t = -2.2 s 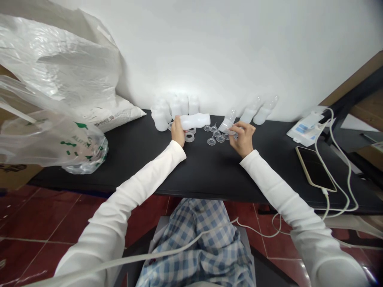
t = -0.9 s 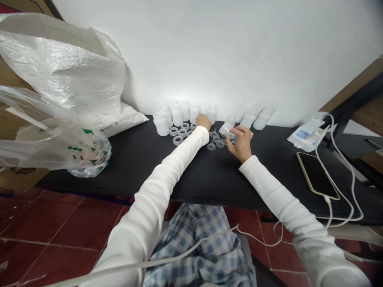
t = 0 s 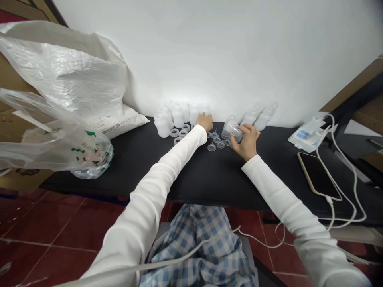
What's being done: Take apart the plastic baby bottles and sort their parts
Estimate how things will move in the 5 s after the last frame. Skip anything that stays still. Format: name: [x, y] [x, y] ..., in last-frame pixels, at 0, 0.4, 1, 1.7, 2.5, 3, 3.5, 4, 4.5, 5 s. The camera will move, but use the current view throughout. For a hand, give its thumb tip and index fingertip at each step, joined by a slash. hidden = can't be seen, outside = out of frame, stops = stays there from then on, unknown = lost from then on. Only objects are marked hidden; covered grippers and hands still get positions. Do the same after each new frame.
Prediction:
clear bottle cap: [237, 133] [228, 137] [217, 139] [220, 138] [214, 143] [219, 139] [243, 127] [240, 130] stops
white bottle collar ring: [231, 127] [219, 134] [210, 138] [214, 136] [208, 141] [210, 137] [198, 131] [196, 132] [209, 136] [211, 139]
clear silicone nipple: hidden hidden hidden hidden hidden hidden [202, 132] [200, 133] [214, 137] [216, 141]
left hand: [211, 122]/[211, 119] [215, 129]/[216, 134] [208, 135]/[204, 140] [212, 135]/[209, 139] [208, 130]/[203, 139] [210, 131]/[206, 136] [195, 123]/[193, 132] [194, 123]/[191, 133] [209, 133]/[206, 136] [213, 136]/[206, 141]
right hand: [231, 135]/[236, 126] [221, 138]/[226, 135] [213, 143]/[215, 138] [215, 140]/[215, 134] [213, 149]/[211, 152] [215, 142]/[215, 134] [237, 130]/[241, 121] [238, 131]/[239, 124] [214, 147]/[215, 138] [213, 145]/[213, 143]

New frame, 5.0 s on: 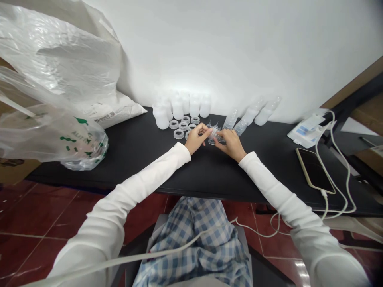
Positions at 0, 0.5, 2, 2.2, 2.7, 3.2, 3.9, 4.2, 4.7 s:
white bottle collar ring: [213, 132] [211, 133] [194, 121] [195, 119] [205, 116] [207, 119] [203, 121] stops
clear silicone nipple: [218, 135] [215, 136] [249, 134] [244, 137] stops
frosted baby bottle body: [250, 115] [250, 115] [250, 115] [250, 115] [250, 115] [250, 115] [252, 115] [270, 100] [209, 114]
clear bottle cap: [260, 100] [260, 100] [260, 100] [260, 100] [260, 100] [260, 100] [262, 102] [300, 89] [234, 122]
white bottle collar ring: [256, 106] [256, 106] [256, 106] [256, 106] [256, 106] [256, 106] [258, 107] [292, 92] [227, 120]
left hand: [216, 129]/[208, 133] [213, 126]/[207, 133] [191, 110]/[194, 115] [196, 116]/[194, 114] [203, 117]/[202, 112] [204, 117]/[204, 115] [200, 124]/[202, 124] [204, 124]/[207, 120] [209, 126]/[198, 106]
right hand: [215, 138]/[214, 136] [215, 139]/[213, 143] [246, 134]/[251, 133] [240, 139]/[246, 137] [251, 130]/[251, 132] [257, 124]/[255, 124] [253, 103]/[260, 99] [287, 82]/[301, 78] [232, 107]/[229, 121]

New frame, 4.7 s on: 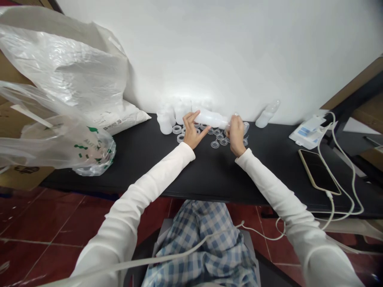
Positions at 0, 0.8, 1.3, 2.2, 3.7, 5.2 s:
frosted baby bottle body: [211, 119] [205, 130] [201, 127] [161, 129] [165, 124] [165, 124]
clear bottle cap: [235, 126] [227, 134] [223, 128] [228, 129] [231, 133] [226, 135]
white bottle collar ring: [228, 124] [219, 132] [215, 128] [220, 126] [222, 131] [219, 133]
left hand: [211, 130]/[199, 111] [195, 116]/[199, 126] [190, 116]/[194, 123] [165, 134]/[169, 132] [221, 137]/[220, 126] [220, 135]/[213, 141]
right hand: [233, 112]/[230, 124] [221, 130]/[222, 128] [218, 133]/[217, 122] [220, 132]/[221, 124] [226, 127]/[225, 133] [226, 127]/[222, 139]

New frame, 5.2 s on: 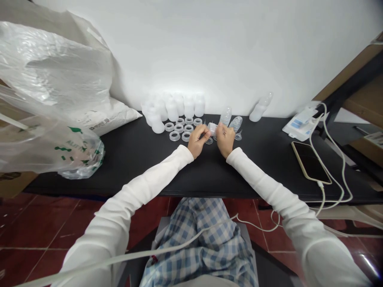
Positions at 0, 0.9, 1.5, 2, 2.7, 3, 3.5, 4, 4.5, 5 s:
clear bottle cap: [219, 130] [210, 126] [211, 128] [242, 115] [241, 118] stops
white bottle collar ring: [212, 128] [202, 126] [203, 126] [197, 125] [197, 129] [200, 128] [208, 127] [199, 132] [167, 128] [166, 134]
clear silicone nipple: hidden hidden hidden [201, 127] [202, 131] [205, 130] [213, 131] [204, 134] [203, 128] [203, 134]
left hand: [212, 131]/[206, 137] [202, 119]/[197, 128] [203, 116]/[196, 128] [197, 115]/[192, 127] [195, 120]/[191, 131] [197, 121]/[195, 130] [208, 131]/[208, 122] [201, 124]/[199, 133] [171, 124]/[163, 125] [169, 134]/[159, 134]
right hand: [218, 122]/[216, 134] [211, 128]/[207, 121] [213, 130]/[201, 132] [233, 117]/[235, 108] [239, 113]/[244, 111] [217, 128]/[216, 122] [208, 134]/[211, 132] [204, 137]/[203, 139] [205, 131]/[202, 127] [204, 128]/[203, 127]

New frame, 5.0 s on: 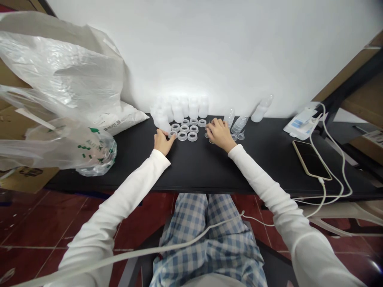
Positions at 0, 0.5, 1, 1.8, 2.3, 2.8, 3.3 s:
frosted baby bottle body: [259, 112] [259, 112] [260, 112] [288, 108] [225, 125] [212, 125] [216, 128]
clear bottle cap: [269, 98] [269, 98] [269, 98] [321, 100] [274, 114] [234, 126] hidden
white collar ring with nipple: [265, 104] [265, 104] [265, 104] [307, 104] [263, 115] [226, 125] [230, 130]
left hand: [174, 135]/[166, 135] [183, 135]/[182, 135] [210, 132]/[214, 133] [212, 132]/[213, 128] [220, 136]/[217, 120] [207, 128]/[207, 117] [208, 130]/[211, 121]
right hand: [208, 129]/[207, 128] [270, 117]/[275, 111] [254, 119]/[272, 111] [272, 104]/[283, 103] [212, 134]/[219, 122] [224, 126]/[223, 119] [234, 121]/[225, 124]

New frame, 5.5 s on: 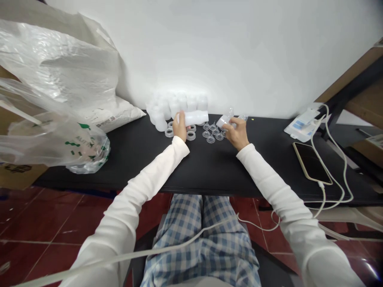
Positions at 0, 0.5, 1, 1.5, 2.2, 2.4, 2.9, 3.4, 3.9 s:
frosted baby bottle body: [194, 118] [195, 106] [211, 107] stops
clear bottle cap: [230, 126] [239, 122] [242, 122] [230, 125] [216, 127] [213, 128] [217, 126] [211, 132] [221, 124]
white collar ring with nipple: [223, 123] [232, 116] [234, 116] [223, 123] [208, 127] [206, 126] [209, 125] [205, 131] [212, 123]
left hand: [182, 108]/[187, 116] [202, 113]/[195, 108] [215, 116]/[208, 109] [219, 123]/[218, 128] [208, 121]/[201, 127] [207, 121]/[200, 126] [211, 121]/[205, 129] [206, 124]/[200, 131] [211, 120]/[205, 126]
right hand: [224, 126]/[222, 124] [228, 121]/[238, 115] [231, 119]/[242, 113] [222, 123]/[228, 121] [207, 133]/[210, 128] [213, 131]/[206, 131] [210, 130]/[212, 123] [210, 138]/[208, 141] [215, 128]/[217, 121]

